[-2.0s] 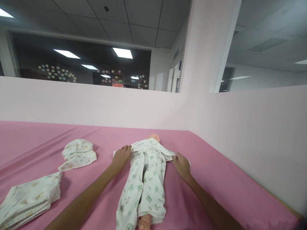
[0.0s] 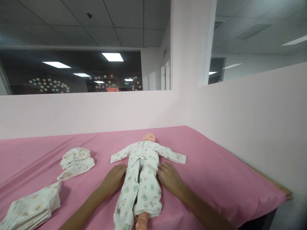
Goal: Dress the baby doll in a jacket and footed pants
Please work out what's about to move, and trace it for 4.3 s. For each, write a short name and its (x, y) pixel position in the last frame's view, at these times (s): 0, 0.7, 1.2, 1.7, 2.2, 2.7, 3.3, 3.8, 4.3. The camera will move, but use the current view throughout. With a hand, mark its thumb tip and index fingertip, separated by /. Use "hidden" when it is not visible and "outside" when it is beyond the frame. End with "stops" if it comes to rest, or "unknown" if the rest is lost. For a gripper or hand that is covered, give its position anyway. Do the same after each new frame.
left hand: (124, 174)/(127, 175) (138, 170)/(141, 173) (134, 142)/(136, 142) (130, 151)/(132, 154) (129, 152)/(131, 153) (117, 167)/(121, 167) unknown
right hand: (161, 173)/(160, 177) (147, 171)/(146, 175) (162, 147)/(160, 150) (160, 157)/(160, 161) (160, 156)/(159, 160) (158, 157)/(159, 160) (158, 158)/(159, 161) stops

